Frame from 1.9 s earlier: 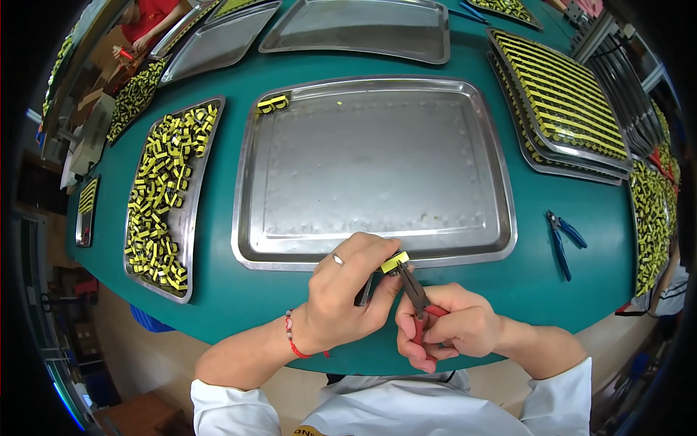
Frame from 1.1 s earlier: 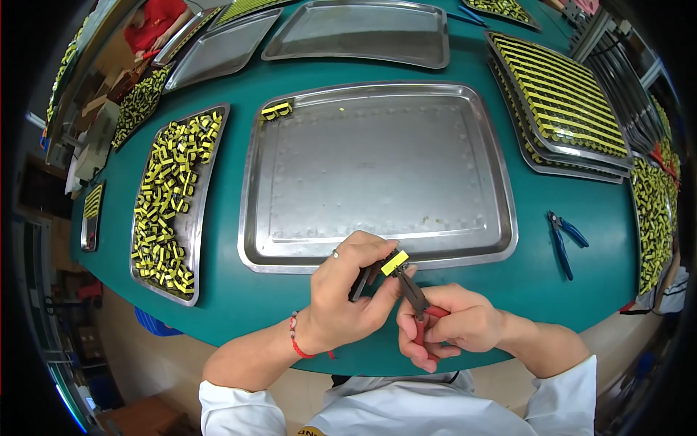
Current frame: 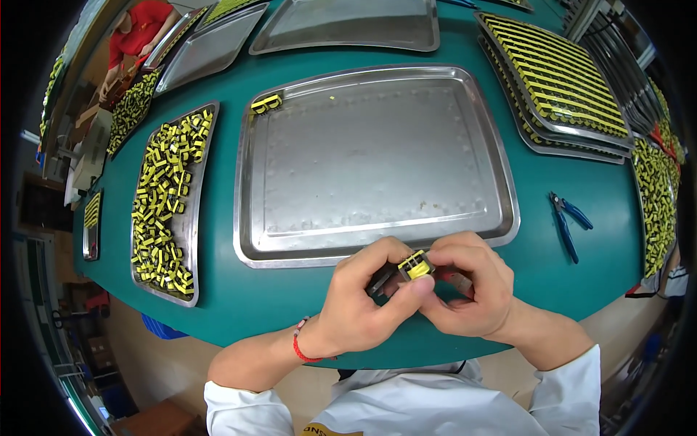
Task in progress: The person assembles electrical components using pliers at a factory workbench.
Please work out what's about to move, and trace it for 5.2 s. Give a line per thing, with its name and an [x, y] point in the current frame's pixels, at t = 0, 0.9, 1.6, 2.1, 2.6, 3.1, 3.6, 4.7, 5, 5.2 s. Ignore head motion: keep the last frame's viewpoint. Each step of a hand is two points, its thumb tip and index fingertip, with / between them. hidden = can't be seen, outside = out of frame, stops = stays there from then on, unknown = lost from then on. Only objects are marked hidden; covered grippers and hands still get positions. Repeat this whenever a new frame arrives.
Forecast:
red-handled needle-nose pliers: [453, 279] [446, 288] [464, 270] [451, 279] [449, 287] [451, 281] [450, 272] [461, 310] [475, 235] [428, 216]
dark square metal block: [380, 281] [377, 277] [366, 256] hidden hidden hidden hidden hidden hidden hidden
small yellow and black transformer: [415, 267] [399, 285] hidden hidden [403, 287] hidden hidden [426, 285] [431, 258] [374, 244]
small yellow and black transformer: hidden hidden hidden hidden hidden hidden hidden hidden [214, 143] [228, 147]
left hand: [420, 276]/[414, 268] [368, 287]/[433, 238] [390, 249]/[395, 205] [417, 298]/[441, 238] [415, 293]/[431, 235] [418, 298]/[439, 232] [421, 289]/[437, 235] [193, 181]/[178, 181] [220, 140]/[209, 141] [234, 140]/[226, 143]
right hand: [417, 284]/[431, 256] [401, 304]/[410, 272] [425, 283]/[419, 254] [410, 298]/[408, 270] [409, 297]/[409, 277] [416, 291]/[416, 261] [415, 285]/[415, 265] [415, 294]/[439, 282] [435, 270]/[439, 230] [394, 247]/[392, 220]

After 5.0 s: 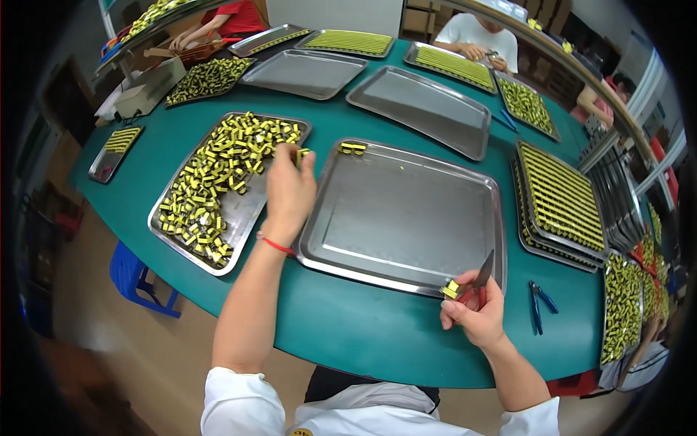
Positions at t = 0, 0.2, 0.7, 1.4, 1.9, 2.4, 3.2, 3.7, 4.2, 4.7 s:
red-handled needle-nose pliers: [478, 286] [453, 265] [386, 146] [420, 157] [507, 245] [446, 305] [433, 313] [432, 314] [425, 316] [454, 297]
dark square metal block: hidden hidden hidden hidden [386, 258] [388, 270] [387, 291] [386, 280] [382, 288] [390, 280]
small yellow and black transformer: [451, 290] [420, 271] [378, 151] [371, 153] stops
small yellow and black transformer: [302, 156] [308, 165] [319, 168] [305, 152] [414, 256] [415, 265] [421, 279] [416, 269] [417, 280] [417, 277]
left hand: [309, 157]/[296, 152] [317, 162]/[306, 161] [328, 165]/[315, 162] [318, 151]/[311, 145] [421, 265]/[418, 244] [417, 277]/[421, 254] [412, 286]/[427, 261] [418, 276]/[423, 252] [415, 289]/[424, 264] [425, 287]/[421, 269]
right hand: [445, 305]/[455, 278] [425, 280]/[427, 263] [378, 157]/[390, 155] [403, 174]/[402, 163] [491, 284]/[475, 239] [442, 334]/[431, 316] [437, 345]/[425, 334] [443, 347]/[419, 336] [438, 348]/[418, 340] [430, 315]/[436, 295]

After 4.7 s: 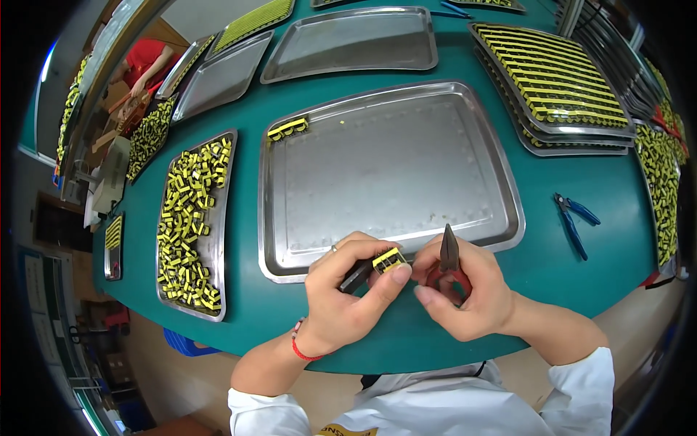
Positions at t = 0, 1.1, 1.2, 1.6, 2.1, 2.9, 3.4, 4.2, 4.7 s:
red-handled needle-nose pliers: [450, 267] [443, 291] [443, 293] [439, 296] [453, 262] [442, 282] [436, 275] [446, 271] [461, 249]
dark square metal block: [355, 278] [378, 278] [380, 280] [392, 267] [382, 274] [372, 281] [392, 279] hidden hidden
small yellow and black transformer: [389, 262] [397, 282] [398, 283] [395, 284] [389, 270] [382, 287] hidden hidden [415, 272]
left hand: [404, 271]/[392, 249] [339, 271]/[422, 225] [343, 272]/[423, 225] [367, 266]/[428, 228] [388, 245]/[418, 217] [412, 280]/[402, 226] [425, 296]/[406, 214] [417, 272]/[428, 226] [192, 211]/[188, 211]
right hand: [426, 298]/[424, 273] [405, 301]/[408, 265] [406, 303]/[408, 268] [405, 299]/[409, 268] [414, 279]/[413, 248] [412, 303]/[402, 274] [413, 288]/[402, 266] [412, 289]/[411, 265] [426, 284]/[427, 250]

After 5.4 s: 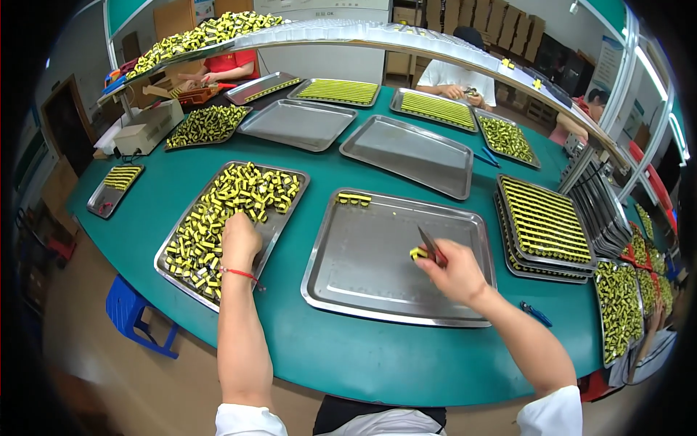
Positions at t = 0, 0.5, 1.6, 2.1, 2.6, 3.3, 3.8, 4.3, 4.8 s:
red-handled needle-nose pliers: [435, 252] [390, 201] [443, 303] [426, 326] [421, 327] stops
dark square metal block: hidden hidden [378, 266] [387, 295] [391, 306] [400, 313] [388, 303] stops
small yellow and black transformer: [417, 253] [384, 206] [376, 203] stops
small yellow and black transformer: hidden [330, 212] [400, 256] [412, 285] [414, 291] [415, 296] [408, 291] [405, 285] [409, 291]
left hand: [247, 233]/[246, 231] [331, 211]/[329, 207] [406, 264]/[401, 246] [410, 298]/[415, 276] [404, 300]/[421, 276] [404, 302]/[420, 280] [399, 298]/[416, 281] [409, 294]/[412, 278] [408, 299]/[412, 281]
right hand: [419, 264]/[423, 251] [386, 210]/[394, 209] [439, 330]/[427, 312] [433, 355]/[414, 344] [426, 354]/[412, 345] [427, 354]/[412, 345] [424, 354]/[408, 345] stops

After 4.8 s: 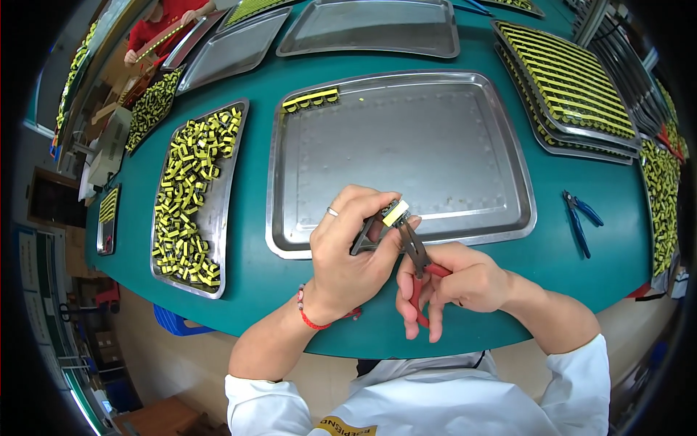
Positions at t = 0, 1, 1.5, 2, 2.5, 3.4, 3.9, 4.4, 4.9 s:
red-handled needle-nose pliers: [419, 259] [471, 267] [455, 259] [444, 256] [453, 238] [449, 241] [446, 248] [463, 250] [453, 179]
dark square metal block: [363, 235] [370, 226] [387, 239] [396, 229] [373, 221] [403, 248] [391, 257] [257, 165] hidden
small yellow and black transformer: [395, 213] [423, 247] [408, 246] [405, 245] [381, 226] [396, 238] [405, 246] [422, 235] [422, 181]
left hand: [399, 222]/[393, 199] [327, 185]/[399, 175] [352, 223]/[430, 184] [370, 217]/[432, 186] [403, 218]/[405, 175] [422, 260]/[425, 179] [411, 246]/[432, 196] [267, 135]/[293, 132] [247, 143]/[256, 141]
right hand: [441, 304]/[408, 296] [422, 266]/[428, 227] [415, 264]/[414, 228] [410, 263]/[411, 233] [419, 248]/[419, 228] [416, 257]/[408, 231] [407, 264]/[407, 231] [418, 258]/[435, 230] [415, 201]/[422, 176]

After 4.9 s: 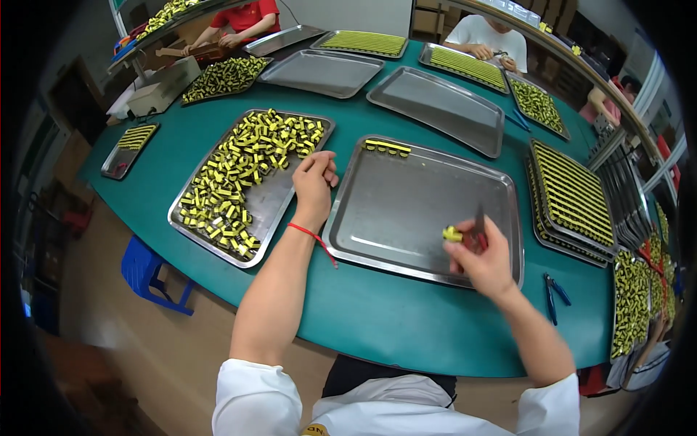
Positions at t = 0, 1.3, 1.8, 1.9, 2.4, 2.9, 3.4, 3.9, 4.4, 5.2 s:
red-handled needle-nose pliers: [478, 235] [166, 279] hidden hidden [347, 398] [433, 315] [418, 323] [415, 328] [488, 257] [487, 276]
small yellow and black transformer: [452, 234] [415, 151] stops
small yellow and black transformer: hidden hidden hidden hidden hidden hidden hidden hidden [463, 260] [448, 247]
left hand: [326, 153]/[333, 156] [345, 160]/[348, 165] [351, 157]/[355, 163] [348, 158]/[352, 163] [354, 158]/[357, 162] [320, 138]/[321, 140] [287, 156]/[293, 142] [295, 157]/[293, 155] [448, 257]/[459, 249] [453, 260]/[450, 234]
right hand: [449, 243]/[458, 228] [329, 262]/[279, 219] [267, 331]/[171, 282] [275, 345]/[166, 295] [389, 385]/[280, 402] [420, 325]/[415, 314] [406, 333]/[399, 319] [403, 343]/[394, 326] [477, 266]/[459, 248] [463, 282]/[472, 256]

